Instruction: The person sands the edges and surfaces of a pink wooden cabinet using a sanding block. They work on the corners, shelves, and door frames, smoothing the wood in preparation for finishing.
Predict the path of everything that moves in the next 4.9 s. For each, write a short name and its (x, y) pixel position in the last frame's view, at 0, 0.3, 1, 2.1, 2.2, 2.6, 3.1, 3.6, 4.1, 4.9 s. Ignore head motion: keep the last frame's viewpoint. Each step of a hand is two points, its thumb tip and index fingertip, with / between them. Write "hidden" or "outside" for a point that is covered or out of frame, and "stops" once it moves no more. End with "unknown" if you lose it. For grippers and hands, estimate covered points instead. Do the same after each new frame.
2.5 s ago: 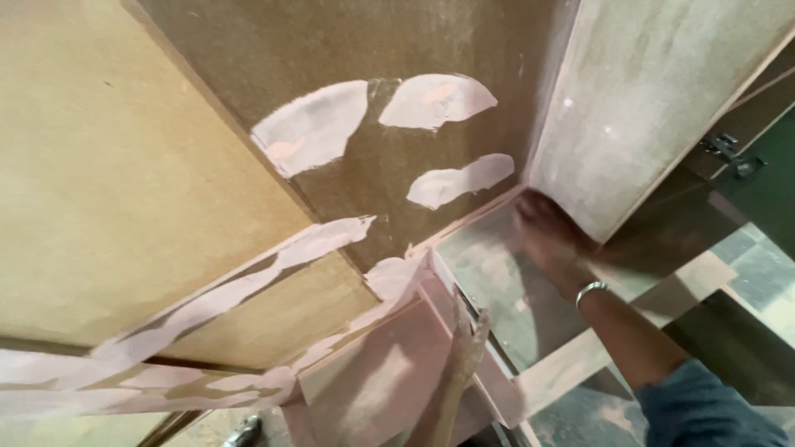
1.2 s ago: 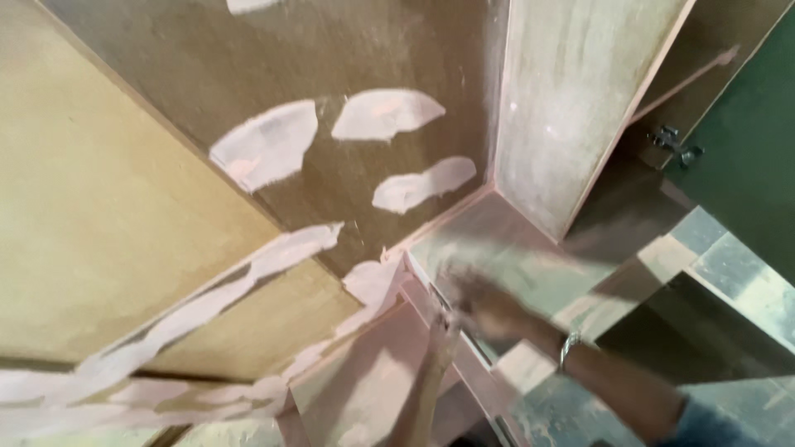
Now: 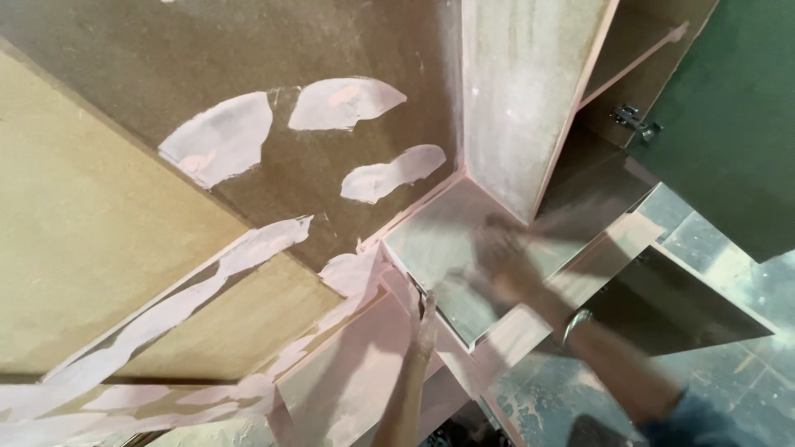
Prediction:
dark gray sanding block: (494, 228) (514, 234) (480, 204) (499, 217) (492, 212) hidden hidden hidden hidden hidden
left hand: (430, 293)/(414, 278) (438, 285)/(410, 254) (459, 239)/(450, 209) (450, 237)/(441, 215) (449, 235)/(440, 215) (429, 232)/(423, 218) (436, 264)/(432, 236) (406, 250)/(407, 232) (413, 222)/(416, 208) (419, 219)/(427, 206)
right hand: (462, 295)/(472, 257) (479, 296)/(490, 249) (481, 229)/(479, 207) (482, 224)/(480, 203) (481, 226)/(479, 205) (457, 215)/(452, 196) (443, 257)/(452, 228) (445, 229)/(462, 207) (431, 191)/(459, 179) (424, 196)/(446, 186)

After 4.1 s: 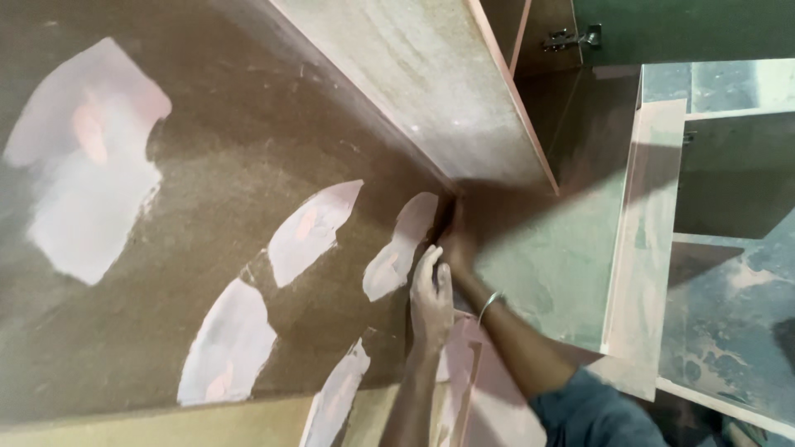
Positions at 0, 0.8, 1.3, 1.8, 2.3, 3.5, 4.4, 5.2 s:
left hand: (443, 269)/(437, 253) (446, 262)/(444, 245) (445, 265)/(443, 249) (450, 269)/(448, 251) (448, 271)/(444, 253) (431, 309)/(426, 285) (427, 315)/(421, 288) (415, 330)/(415, 303)
right hand: (440, 227)/(456, 199) (438, 237)/(449, 213) (449, 267)/(435, 249) (446, 237)/(455, 210) (448, 233)/(452, 210) (432, 289)/(437, 256) (430, 292)/(430, 266) (431, 328)/(434, 292)

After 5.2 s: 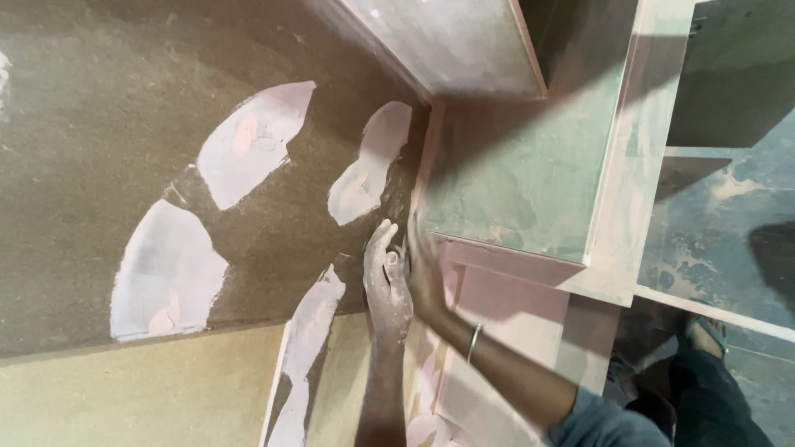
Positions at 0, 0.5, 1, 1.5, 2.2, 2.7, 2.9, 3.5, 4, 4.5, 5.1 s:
dark gray sanding block: hidden hidden hidden hidden hidden (472, 266) (526, 258) (500, 112) (421, 175) (432, 186) (421, 246)
left hand: (392, 251)/(391, 225) (398, 240)/(399, 218) (407, 226)/(405, 207) (384, 231)/(391, 210) (398, 257)/(392, 233) (463, 246)/(465, 238) (491, 241)/(503, 242) (484, 177)/(441, 168) (463, 202)/(428, 194) (442, 260)/(433, 254) (415, 261)/(421, 236)
right hand: (412, 251)/(414, 214) (420, 259)/(418, 224) (407, 248)/(407, 221) (412, 262)/(411, 222) (420, 250)/(421, 222) (483, 259)/(465, 236) (528, 250)/(504, 234) (506, 146)/(480, 119) (435, 165)/(424, 168) (453, 188)/(429, 184) (452, 250)/(422, 237)

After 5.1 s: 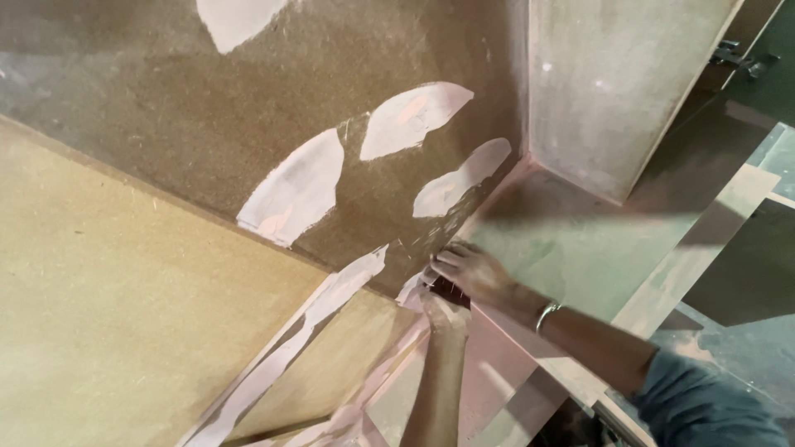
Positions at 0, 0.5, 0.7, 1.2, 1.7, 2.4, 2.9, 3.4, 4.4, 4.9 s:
dark gray sanding block: (439, 266) (467, 222) (434, 260) (467, 228) (498, 195) (456, 255) (507, 220) (491, 207) (513, 182) (506, 190)
left hand: (423, 274)/(438, 256) (417, 256)/(442, 240) (417, 246)/(440, 230) (411, 276)/(438, 257) (421, 274)/(445, 261) (434, 262)/(442, 244) (495, 216)/(491, 208) (474, 245)/(471, 225) (480, 243)/(483, 229) (482, 252)/(485, 239)
right hand: (463, 283)/(444, 259) (472, 242)/(462, 223) (449, 261)/(435, 246) (462, 252)/(455, 243) (499, 218)/(496, 204) (472, 253)/(462, 235) (511, 226)/(533, 193) (495, 202)/(503, 190) (516, 175)/(519, 171) (511, 172)/(521, 161)

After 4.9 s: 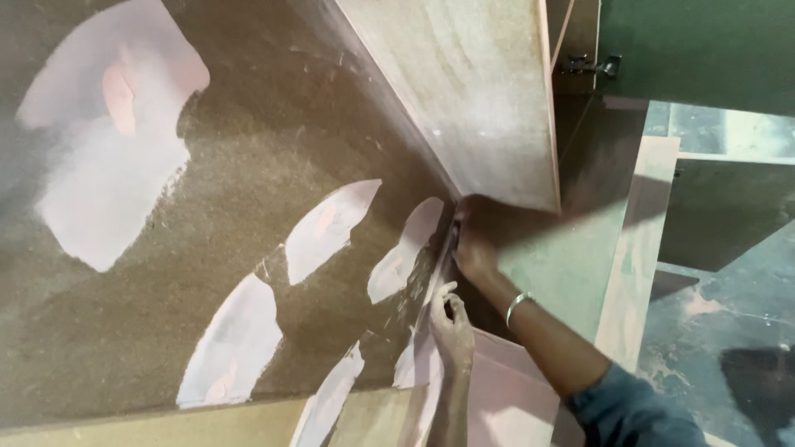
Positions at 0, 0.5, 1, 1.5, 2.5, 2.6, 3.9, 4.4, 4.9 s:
dark gray sanding block: (456, 232) (466, 242) (458, 223) (440, 247) (444, 235) hidden hidden (410, 307) (418, 319)
left hand: (456, 300)/(453, 286) (455, 309)/(445, 292) (445, 326)/(441, 313) (439, 330)/(431, 317) (452, 300)/(450, 285) (449, 300)/(446, 286) (413, 355)/(406, 339) (406, 379)/(398, 361) (412, 398)/(405, 373)
right hand: (453, 215)/(458, 202) (465, 246)/(466, 220) (458, 235)/(471, 201) (437, 260)/(443, 225) (444, 250)/(451, 221) (442, 247)/(451, 216) (406, 330)/(412, 294) (419, 306)/(423, 268) (422, 328)/(424, 303)

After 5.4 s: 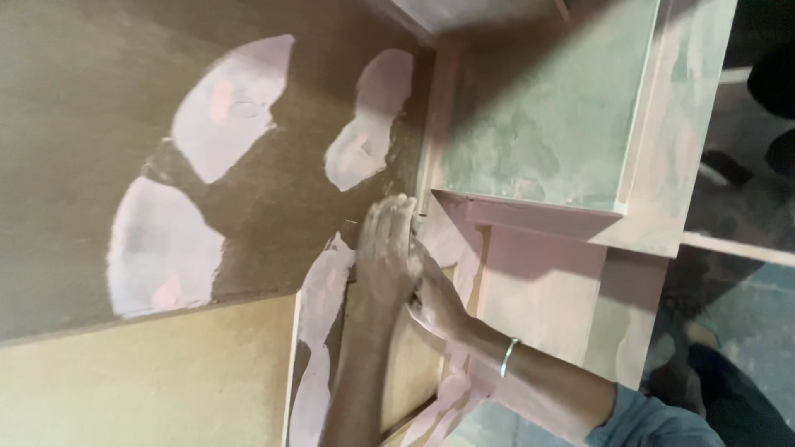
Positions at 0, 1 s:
dark gray sanding block: (480, 223) (571, 262)
left hand: (412, 232)/(407, 197) (542, 361)/(520, 332)
right hand: (420, 292)/(418, 239) (569, 284)/(563, 255)

